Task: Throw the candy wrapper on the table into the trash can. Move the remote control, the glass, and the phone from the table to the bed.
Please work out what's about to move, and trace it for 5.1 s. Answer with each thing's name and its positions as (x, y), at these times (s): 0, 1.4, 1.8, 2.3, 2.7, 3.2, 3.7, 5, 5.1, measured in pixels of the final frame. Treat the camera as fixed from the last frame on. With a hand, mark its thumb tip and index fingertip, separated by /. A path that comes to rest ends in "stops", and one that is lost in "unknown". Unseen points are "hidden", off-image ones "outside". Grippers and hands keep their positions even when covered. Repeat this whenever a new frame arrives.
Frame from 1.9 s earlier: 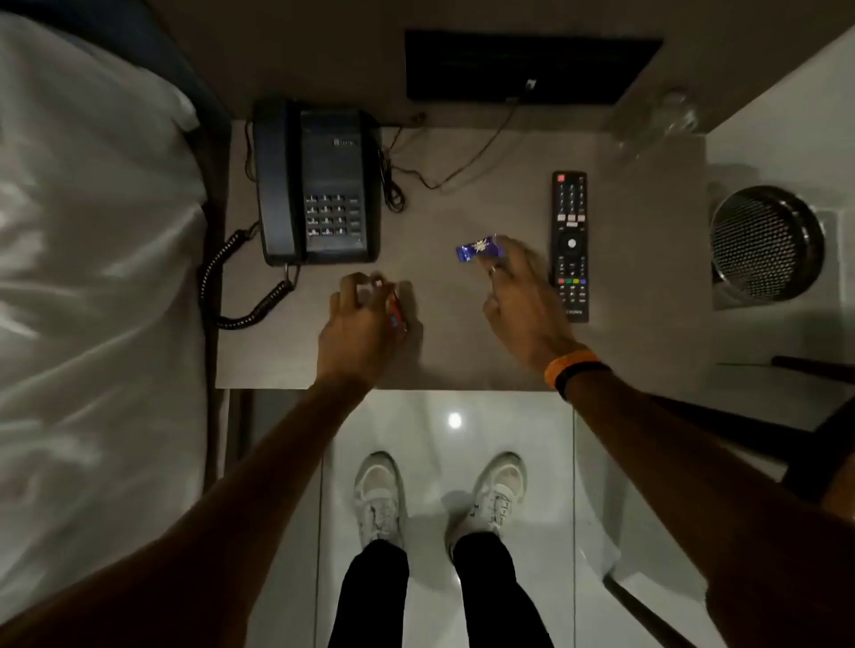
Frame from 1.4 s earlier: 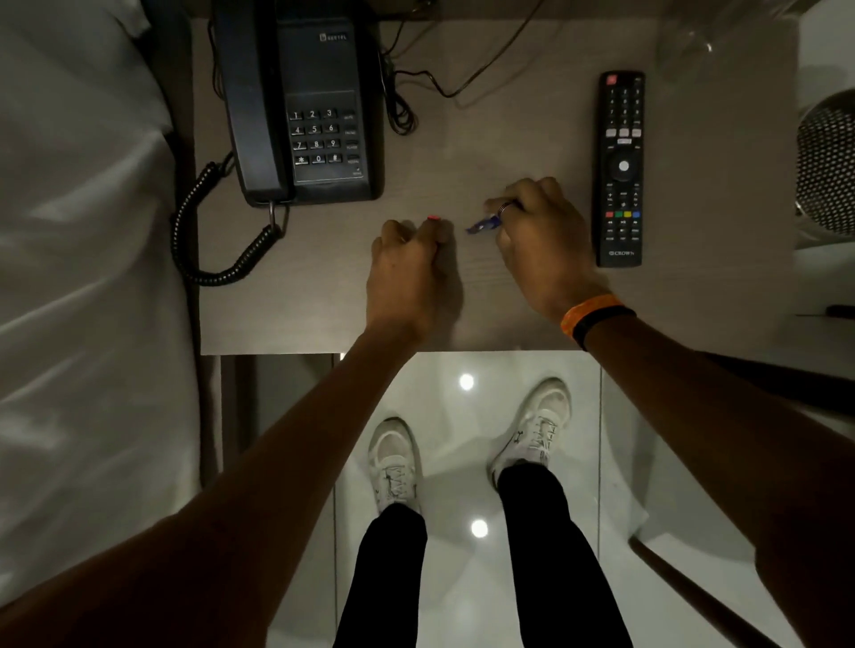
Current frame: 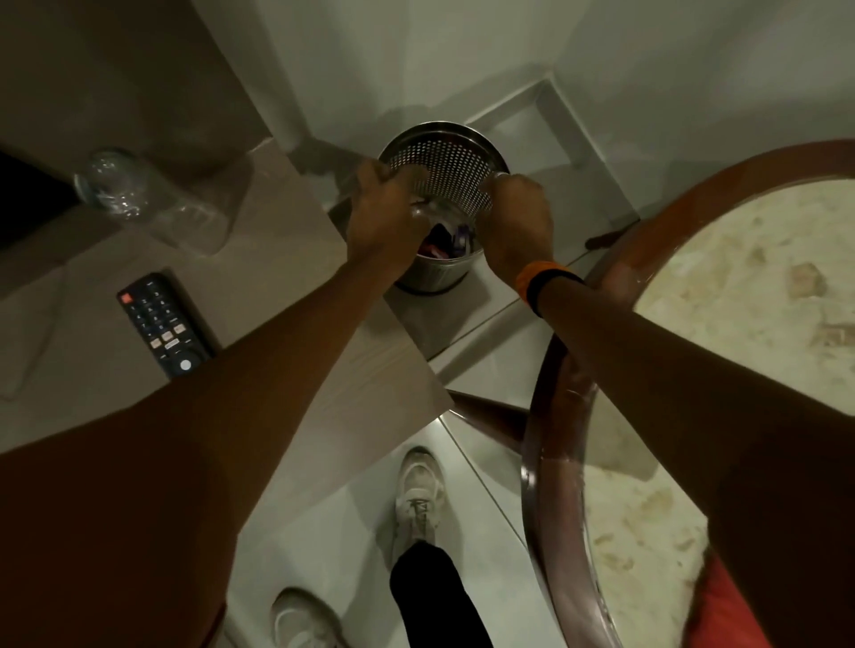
black remote control: (183, 358) (180, 358) (174, 340) (94, 416) outside hidden outside hidden hidden
clear drinking glass: (154, 203) (154, 203) (156, 188) (109, 327) outside hidden outside hidden hidden
left hand: (418, 217)/(421, 173) (252, 399)/(181, 345) (209, 362)/(146, 318) (143, 430)/(58, 393) outside unknown
right hand: (489, 209)/(490, 187) (275, 378)/(281, 326) (139, 250)/(191, 176) (82, 374)/(115, 316) outside unknown

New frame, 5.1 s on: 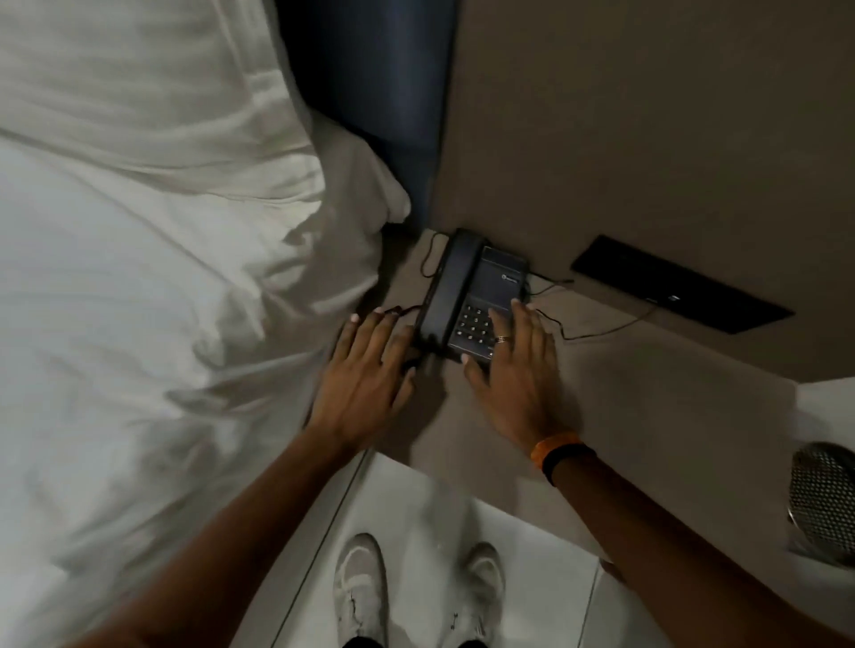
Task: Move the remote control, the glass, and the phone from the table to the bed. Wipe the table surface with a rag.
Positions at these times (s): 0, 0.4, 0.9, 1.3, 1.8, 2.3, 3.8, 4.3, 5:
black corded telephone: (474, 297) (478, 300) (479, 306) (378, 344) outside outside hidden hidden hidden
left hand: (410, 368)/(398, 326) (445, 309)/(427, 265) (458, 313)/(448, 287) (370, 387)/(315, 355) outside outside (557, 462)/(548, 399) outside outside
right hand: (469, 355)/(500, 313) (500, 329)/(522, 314) (515, 317)/(516, 314) (440, 324)/(436, 301) outside outside (607, 470)/(637, 442) outside outside

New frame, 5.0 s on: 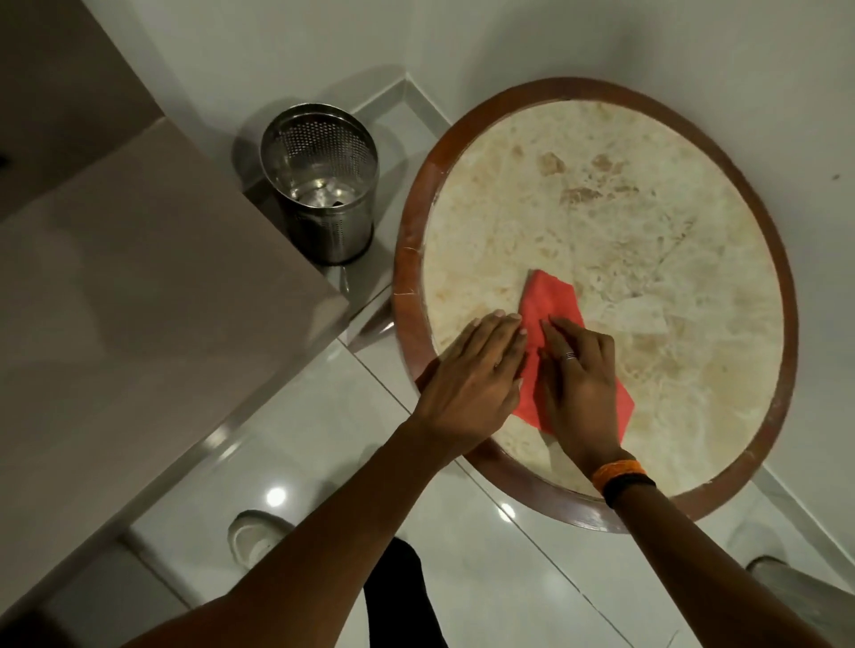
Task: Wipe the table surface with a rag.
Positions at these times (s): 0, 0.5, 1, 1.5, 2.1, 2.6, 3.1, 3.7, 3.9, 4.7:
red cleaning rag: (561, 358) (244, 377) outside outside outside (0, 532) outside outside outside (165, 429)
left hand: (519, 373)/(517, 330) (157, 406)/(137, 370) outside outside outside outside outside outside outside (119, 440)/(70, 424)
right hand: (554, 354)/(556, 323) (177, 403)/(176, 376) outside outside outside outside outside outside outside (133, 440)/(92, 414)

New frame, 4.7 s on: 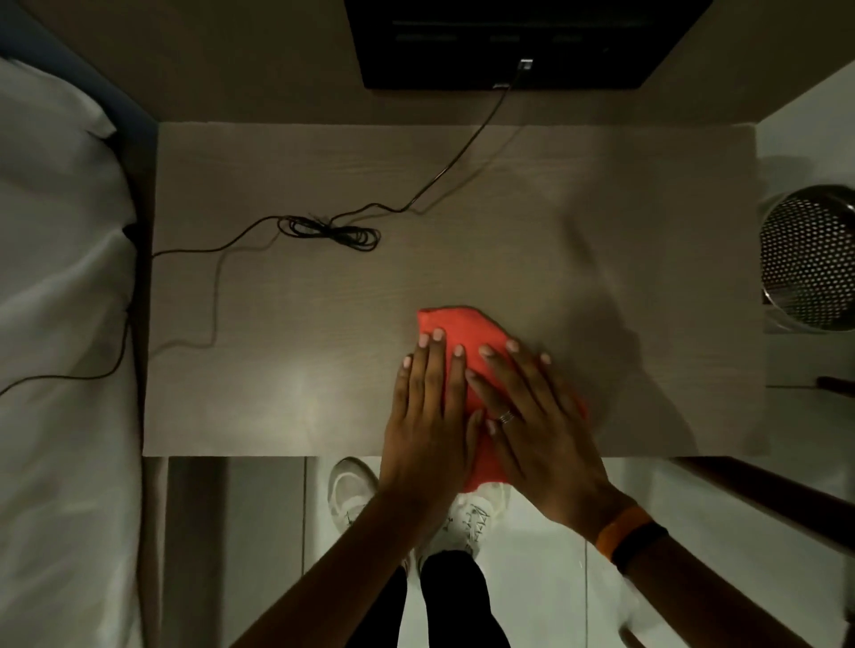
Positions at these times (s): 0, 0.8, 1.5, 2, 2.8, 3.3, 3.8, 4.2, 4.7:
red cleaning rag: (478, 394) (596, 193) (723, 210) (637, 358) (738, 364) (669, 440) (437, 443) (331, 517) (418, 426)
left hand: (479, 398)/(449, 344) (595, 194)/(566, 142) (706, 212)/(727, 163) (610, 378)/(596, 320) (700, 390)/(698, 327) (638, 458)/(640, 391) (422, 466)/(412, 402) (383, 526)/(335, 471) (318, 550)/(291, 488)
right hand: (491, 410)/(481, 357) (614, 203)/(600, 160) (708, 230)/(741, 194) (629, 394)/(624, 346) (704, 397)/(732, 349) (647, 465)/(660, 423) (426, 475)/(433, 426) (401, 497)/(364, 479) (405, 446)/(381, 436)

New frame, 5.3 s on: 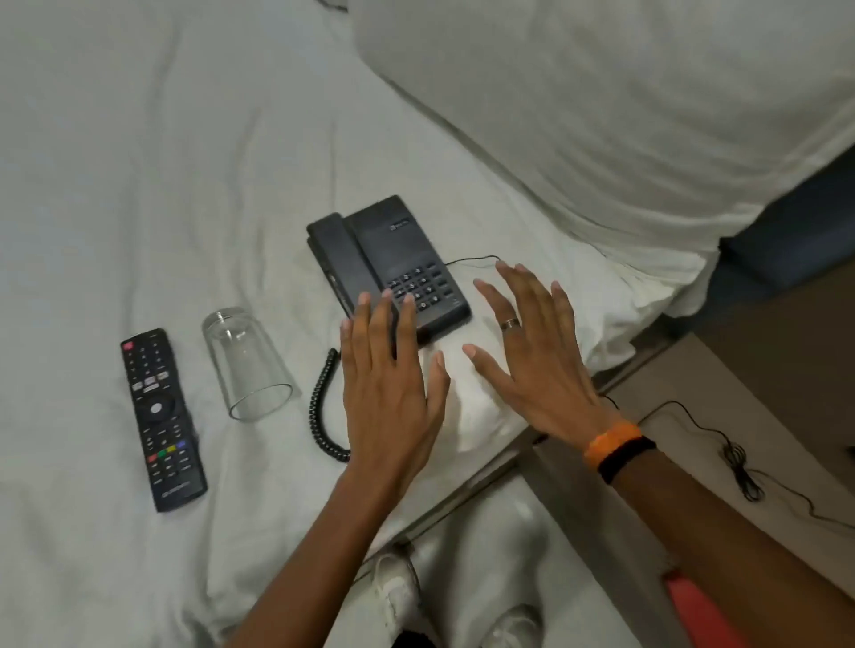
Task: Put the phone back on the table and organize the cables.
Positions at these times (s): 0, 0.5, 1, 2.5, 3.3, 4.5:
black corded telephone: (387, 274) (389, 276) (506, 277) (702, 447) (747, 425) (837, 424)
thin black bundled phone cable: (741, 470) (741, 470) (741, 470) (784, 506) (785, 472) (826, 439)
left hand: (431, 350)/(400, 301) (379, 283)/(336, 267) (536, 297)/(498, 244) (680, 454)/(681, 395) (702, 436)/(697, 382) (724, 437)/(726, 387)
right hand: (472, 345)/(486, 280) (431, 255)/(432, 248) (591, 286)/(591, 256) (776, 425)/(766, 428) (791, 497)/(790, 474) (757, 476)/(804, 468)

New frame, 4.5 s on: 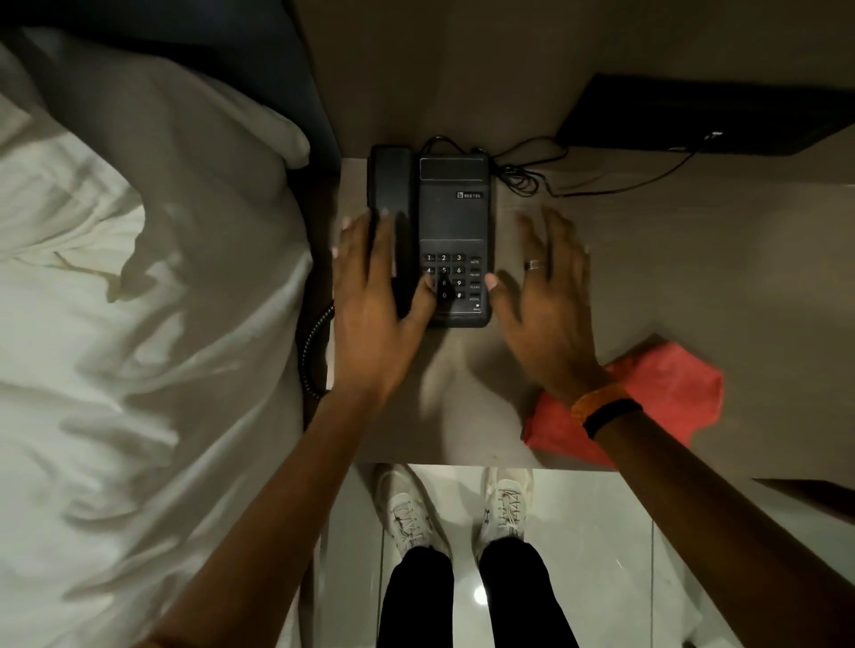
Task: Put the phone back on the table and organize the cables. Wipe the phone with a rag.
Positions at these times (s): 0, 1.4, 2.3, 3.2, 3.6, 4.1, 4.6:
red cleaning rag: (632, 401) (401, 186) (405, 261) (439, 344) (454, 205) (465, 245) (473, 303)
left hand: (437, 283)/(390, 221) (407, 309)/(365, 184) (411, 336)/(377, 305) (401, 365)/(397, 344) (426, 320)/(396, 222) (413, 338)/(385, 220) (412, 339)/(386, 218)
right hand: (503, 279)/(533, 221) (406, 299)/(384, 149) (431, 315)/(403, 256) (461, 364)/(467, 333) (419, 272)/(433, 169) (456, 325)/(432, 239) (483, 380)/(441, 316)

